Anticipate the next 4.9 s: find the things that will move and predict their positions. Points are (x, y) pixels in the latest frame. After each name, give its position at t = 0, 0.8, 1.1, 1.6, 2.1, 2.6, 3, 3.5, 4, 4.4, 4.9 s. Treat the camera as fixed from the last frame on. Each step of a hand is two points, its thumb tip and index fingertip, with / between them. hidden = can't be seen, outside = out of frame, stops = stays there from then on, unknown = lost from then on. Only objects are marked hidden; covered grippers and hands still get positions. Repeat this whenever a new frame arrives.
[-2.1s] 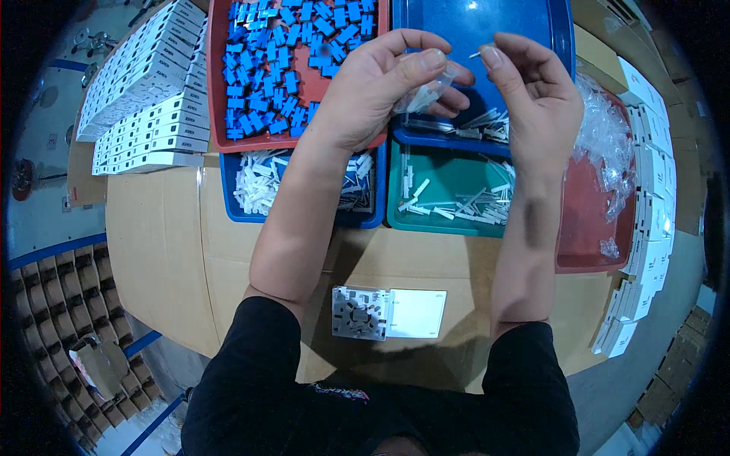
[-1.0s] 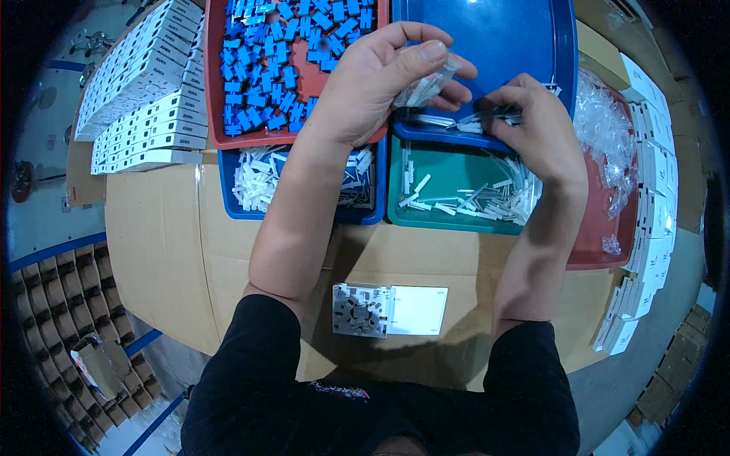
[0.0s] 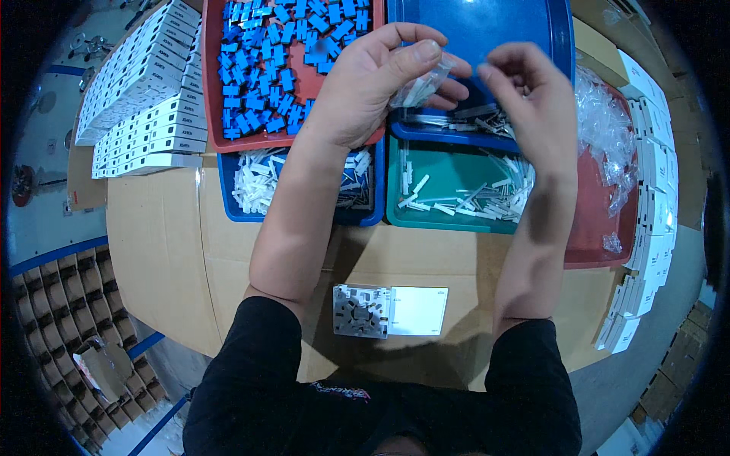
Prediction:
small clear plastic bag of parts: (420, 87) (424, 85) (423, 83) (449, 87) (457, 77) (454, 67) (453, 72) (453, 72) (454, 74) (456, 79) (460, 84)
left hand: (433, 41)/(447, 41) (434, 47)/(443, 40) (430, 44)/(445, 40) (454, 74)/(455, 65) (448, 64)/(453, 65) (440, 52)/(447, 51) (448, 60)/(447, 44) (447, 61)/(446, 51) (453, 62)/(451, 53) (456, 66)/(454, 58) (458, 70)/(457, 61)
right hand: (486, 78)/(489, 65) (459, 55)/(459, 47) (456, 63)/(452, 56) (465, 81)/(476, 73) (492, 79)/(503, 72) (482, 74)/(491, 52) (481, 78)/(490, 51) (481, 74)/(492, 48) (475, 74)/(490, 47) stops

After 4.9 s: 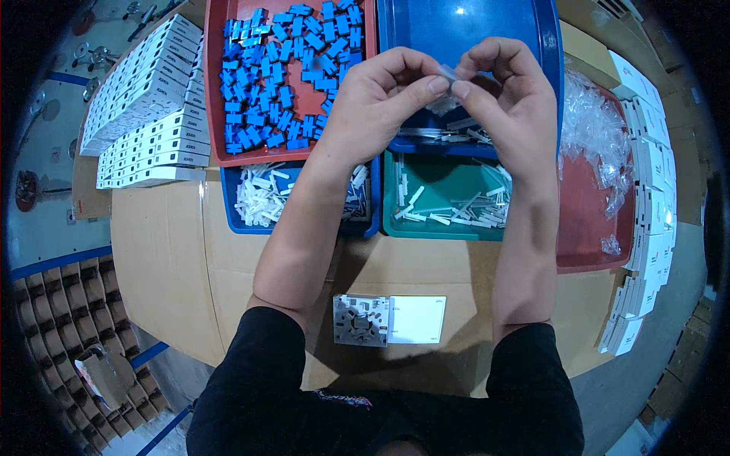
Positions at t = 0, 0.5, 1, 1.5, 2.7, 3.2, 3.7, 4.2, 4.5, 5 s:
small clear plastic bag of parts: (444, 97) (445, 103) (444, 108) (447, 109) (430, 85) (439, 76) (433, 81) (432, 77) (432, 84) (441, 87)
left hand: (440, 83)/(440, 75) (443, 86)/(442, 79) (445, 92)/(445, 85) (448, 95)/(447, 86) (416, 64)/(419, 56) (434, 80)/(436, 52) (428, 73)/(432, 59) (430, 73)/(432, 55) (432, 77)/(429, 66) (431, 78)/(436, 61)
right hand: (456, 85)/(470, 58) (453, 86)/(465, 56) (456, 86)/(464, 65) (455, 81)/(466, 57) (455, 80)/(455, 63) (453, 81)/(450, 59) (444, 80)/(448, 61) (445, 84)/(449, 71) (445, 88)/(446, 78) (454, 85)/(458, 71)

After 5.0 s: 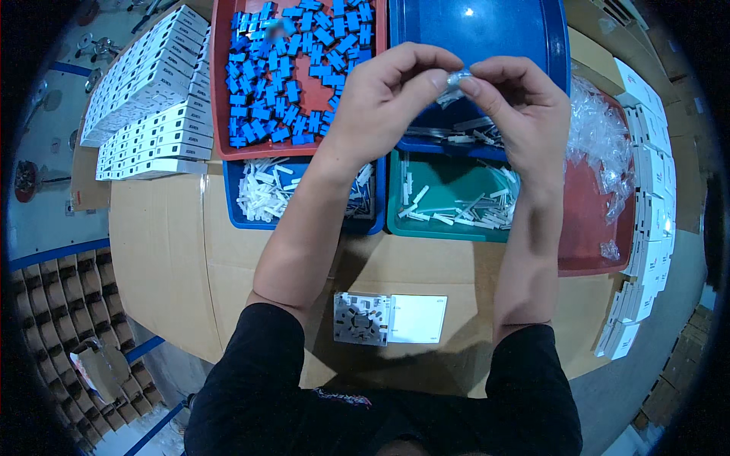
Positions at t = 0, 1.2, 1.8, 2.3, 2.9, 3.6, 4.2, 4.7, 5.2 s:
small clear plastic bag of parts: (453, 87) (449, 83) (386, 292) (361, 313) (366, 309) (366, 317) stops
white plastic box base: (360, 318) (360, 318) (360, 318) (360, 306) (365, 303) (366, 302) (364, 305) (360, 311) (361, 315)
left hand: (443, 78)/(448, 61) (455, 98)/(448, 80) (391, 292)/(384, 264) (358, 319)/(351, 290) (360, 314)/(359, 291) (357, 309)/(359, 290) (357, 311)/(357, 291) stops
right hand: (466, 86)/(470, 72) (468, 91)/(470, 82) (412, 280)/(414, 269) (381, 295)/(389, 284) (380, 291)/(402, 279) (372, 315)/(369, 304) (375, 321)/(371, 307) (378, 320)/(374, 304) (373, 326)/(368, 311)

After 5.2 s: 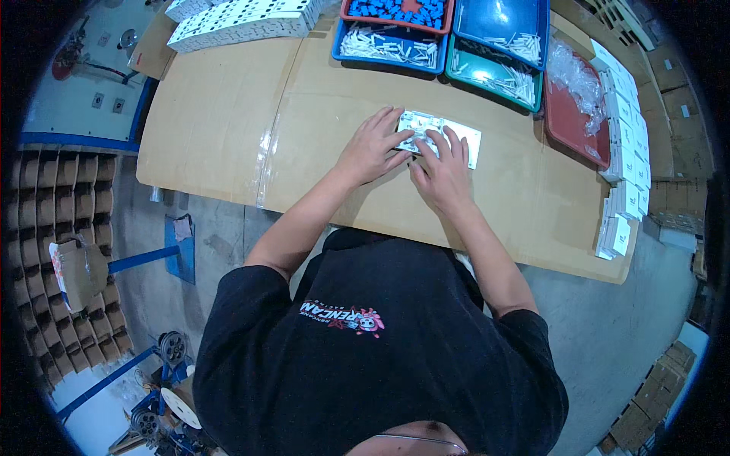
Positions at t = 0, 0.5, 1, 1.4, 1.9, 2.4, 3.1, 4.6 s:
left hand: (406, 154)/(411, 131) (401, 137)/(396, 111) (393, 88)/(386, 94) (402, 87)/(393, 95) (405, 85)/(398, 93) (409, 83)/(404, 89) (402, 150)/(410, 104) (403, 152)/(407, 110)
right hand: (416, 166)/(419, 142) (422, 157)/(427, 131) (434, 47)/(433, 38) (406, 8)/outside (402, 8)/outside (428, 16)/(440, 13) (425, 117)/(428, 112) (418, 122)/(426, 113)

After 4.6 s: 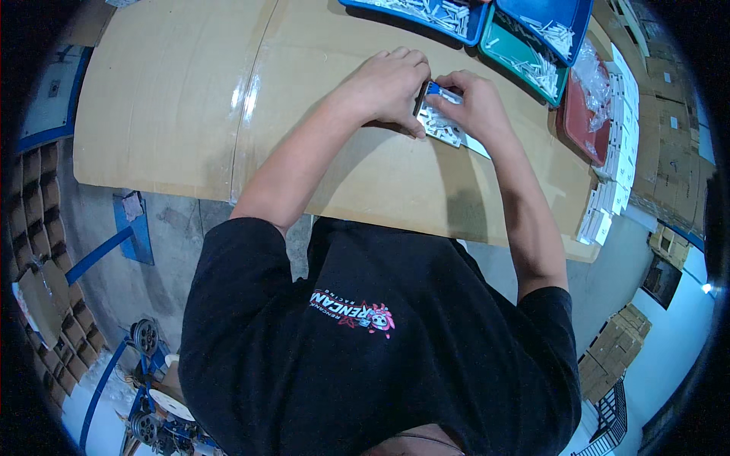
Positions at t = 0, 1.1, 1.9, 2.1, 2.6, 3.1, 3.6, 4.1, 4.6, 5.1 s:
white plastic box base: (440, 116) (435, 102) (434, 102) (432, 114) (432, 114) (433, 103) (434, 104) (435, 104) (454, 85) (445, 67)
white plastic box lid with logo: (477, 144) (482, 123) (466, 94) (470, 89) (462, 84) (440, 102) (440, 101) (440, 101) (456, 91) (445, 73)
left hand: (412, 127)/(423, 78) (417, 118)/(427, 61) (451, 138)/(465, 76) (454, 101)/(450, 76) (450, 101)/(447, 77) (398, 117)/(419, 66) (401, 118)/(418, 66) (419, 109)/(419, 54) (452, 88)/(453, 85) (452, 81)/(443, 78)
right hand: (434, 94)/(443, 84) (468, 146)/(492, 98) (469, 119)/(485, 84) (492, 110)/(501, 88) (447, 118)/(475, 74) (438, 139)/(441, 96) (434, 136)/(440, 94) (439, 132)/(442, 93) (460, 103)/(491, 64) (486, 37)/(462, 51)

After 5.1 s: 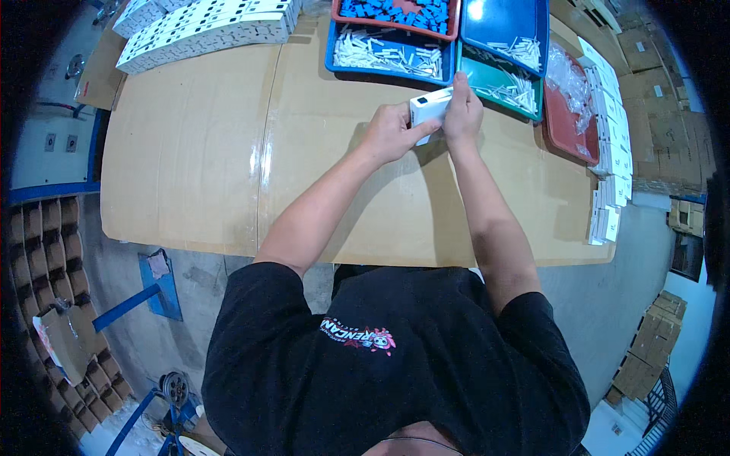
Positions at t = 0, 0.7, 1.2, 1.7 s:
white plastic box base: (430, 112) (407, 107) (370, 102) outside
white plastic box lid with logo: (431, 117) (410, 108) (368, 99) outside
left hand: (437, 124)/(431, 123) (385, 71)/(395, 85) (346, 56)/(399, 82) (393, 63)/(409, 91)
right hand: (460, 74)/(443, 93) (422, 89)/(421, 90) (388, 91)/(378, 64) outside

